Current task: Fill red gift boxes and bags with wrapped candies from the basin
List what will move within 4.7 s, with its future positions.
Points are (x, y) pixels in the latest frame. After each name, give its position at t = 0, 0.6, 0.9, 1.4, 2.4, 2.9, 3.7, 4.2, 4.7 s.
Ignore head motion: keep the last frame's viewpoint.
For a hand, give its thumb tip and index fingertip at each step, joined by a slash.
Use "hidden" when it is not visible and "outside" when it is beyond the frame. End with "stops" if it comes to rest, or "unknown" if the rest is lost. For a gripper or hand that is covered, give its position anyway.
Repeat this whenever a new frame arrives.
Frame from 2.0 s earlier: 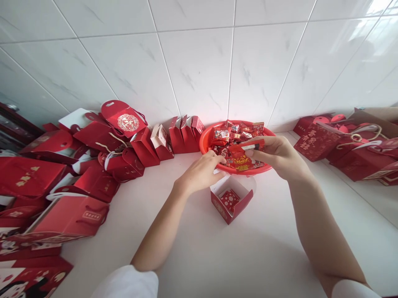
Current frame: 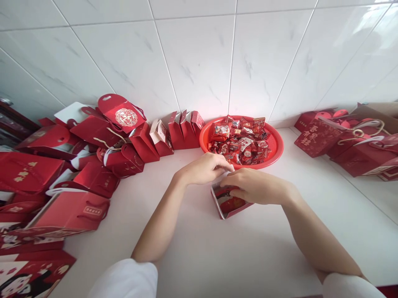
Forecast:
small square red gift box: (230, 201) (227, 196) (227, 196) (228, 198) (246, 216) (238, 213) (236, 206) (235, 199) (237, 200)
bunch of red and yellow candy packets: (229, 199) (224, 199) (226, 201) (226, 201) (255, 197) (247, 208) (236, 209) (236, 202) hidden
left hand: (227, 169)/(235, 173) (227, 169)/(234, 175) (226, 169)/(234, 173) (228, 170)/(236, 175) (230, 193)/(239, 195) (227, 191)/(236, 200) (228, 188)/(236, 198) (222, 183)/(233, 188) (236, 191)/(238, 187)
right hand: (236, 189)/(226, 195) (225, 209)/(230, 208) (228, 213)/(231, 217) (234, 206)/(224, 200) (261, 204)/(233, 184) (254, 215)/(243, 210) (237, 214)/(237, 224) (253, 202)/(249, 190) (248, 193)/(253, 177)

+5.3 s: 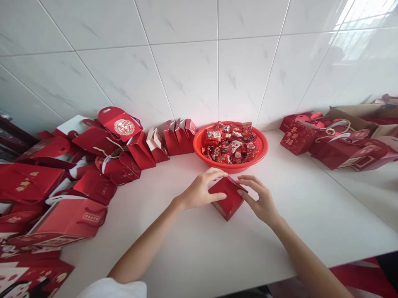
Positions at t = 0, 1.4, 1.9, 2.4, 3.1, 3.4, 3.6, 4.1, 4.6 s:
small square red gift box: (228, 198) (232, 203) (237, 200) (294, 181) (340, 175) hidden hidden hidden hidden
red gift box with round emblem and cord handles: (119, 124) (119, 124) (119, 124) (119, 124) (119, 124) (119, 124) (119, 124) (122, 120) (125, 116)
left hand: (226, 196)/(229, 178) (226, 197)/(230, 186) (230, 203)/(234, 187) (236, 217)/(240, 201) (238, 220)/(245, 210) (238, 220)/(244, 211) (211, 187)/(217, 186) unknown
right hand: (239, 189)/(234, 183) (232, 214)/(230, 186) (237, 209)/(233, 188) (293, 188)/(290, 161) (342, 170)/(331, 160) (303, 168)/(305, 171) unknown

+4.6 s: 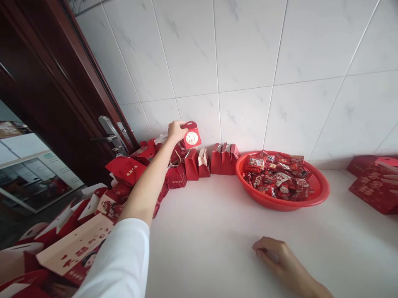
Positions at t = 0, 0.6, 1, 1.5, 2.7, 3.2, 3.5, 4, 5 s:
red gift box with round emblem and cord handles: (191, 136) (265, 229) (265, 225) (257, 228) (257, 226) (248, 226) (248, 225) (250, 229) (253, 225)
left hand: (186, 131)/(188, 128) (263, 235)/(266, 243) (261, 243)/(269, 246) (253, 221)/(259, 224) (255, 237)/(260, 208) (249, 229)/(253, 201) (241, 208)/(244, 202) (249, 220)/(254, 206) (259, 185)/(265, 175)
right hand: (257, 247)/(253, 255) (287, 213)/(276, 215) (270, 231)/(270, 208) (266, 228)/(266, 204) (282, 233)/(273, 229) (273, 235)/(258, 226) (273, 237)/(263, 232) (297, 192)/(295, 204) (287, 175)/(286, 168)

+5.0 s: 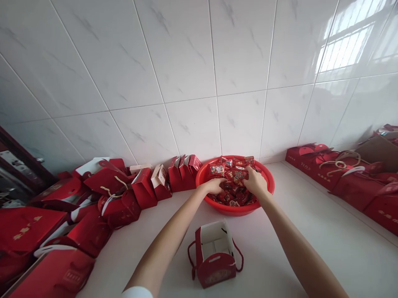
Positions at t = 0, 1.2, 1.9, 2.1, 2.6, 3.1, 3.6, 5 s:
left hand: (224, 195)/(228, 183) (226, 187)/(232, 188) (228, 176)/(230, 172) (227, 179)/(230, 175) (227, 175)/(228, 176) (234, 172)/(234, 167) (223, 192)/(229, 188) (220, 174)/(220, 168)
right hand: (245, 179)/(243, 172) (235, 185)/(230, 184) (236, 176)/(232, 170) (243, 176)/(237, 170) (241, 179)/(238, 174) (232, 171)/(233, 172) (235, 168)/(239, 176) (254, 159)/(253, 164)

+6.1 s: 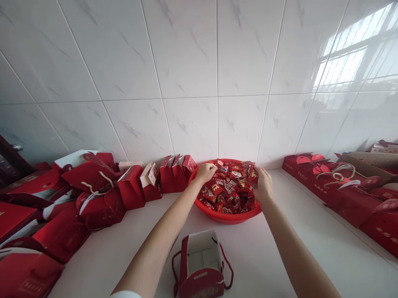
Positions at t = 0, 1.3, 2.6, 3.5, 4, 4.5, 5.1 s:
handful of red wrapped candies: (252, 174) (251, 175) (249, 174) (250, 173) (251, 173) (246, 185) (227, 212)
red and white wrapped candy: hidden hidden hidden hidden (230, 176) (210, 196) (204, 255)
left hand: (214, 169)/(218, 173) (215, 168)/(219, 172) (233, 178)/(235, 165) (225, 183)/(232, 180) (232, 176)/(229, 178) (215, 189)/(215, 197) (210, 239)/(194, 252)
right hand: (252, 165)/(252, 167) (250, 165)/(249, 167) (248, 166)/(250, 168) (248, 165)/(251, 168) (249, 164)/(251, 167) (239, 175)/(239, 174) (213, 204)/(217, 206)

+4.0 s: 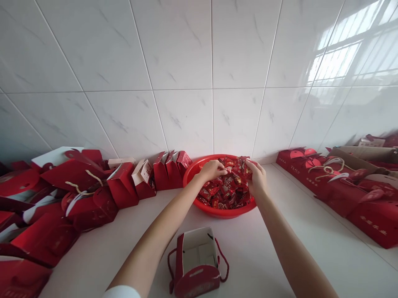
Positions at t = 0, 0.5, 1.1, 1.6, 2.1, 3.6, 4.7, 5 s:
red gift box with round emblem and cord handles: (197, 262) (197, 262) (197, 262) (197, 262) (196, 266) (207, 251) (208, 259) (208, 259)
handful of red wrapped candies: (246, 169) (242, 182) (222, 211) (220, 210) (222, 211) (207, 224) (205, 230) (205, 248)
red and white wrapped candy: (225, 172) (204, 194) (199, 254) hidden hidden hidden hidden hidden
left hand: (227, 172)/(224, 174) (210, 187)/(210, 195) (205, 238)/(188, 251) (208, 235)/(200, 244) (196, 241)/(186, 247) (180, 242)/(208, 223) (187, 248)/(206, 233) (186, 243)/(209, 225)
right hand: (244, 161)/(246, 163) (234, 172)/(234, 171) (207, 204)/(212, 204) (208, 203)/(208, 205) (207, 204)/(213, 207) (202, 220)/(197, 219) (202, 238)/(201, 239) (212, 233)/(199, 229)

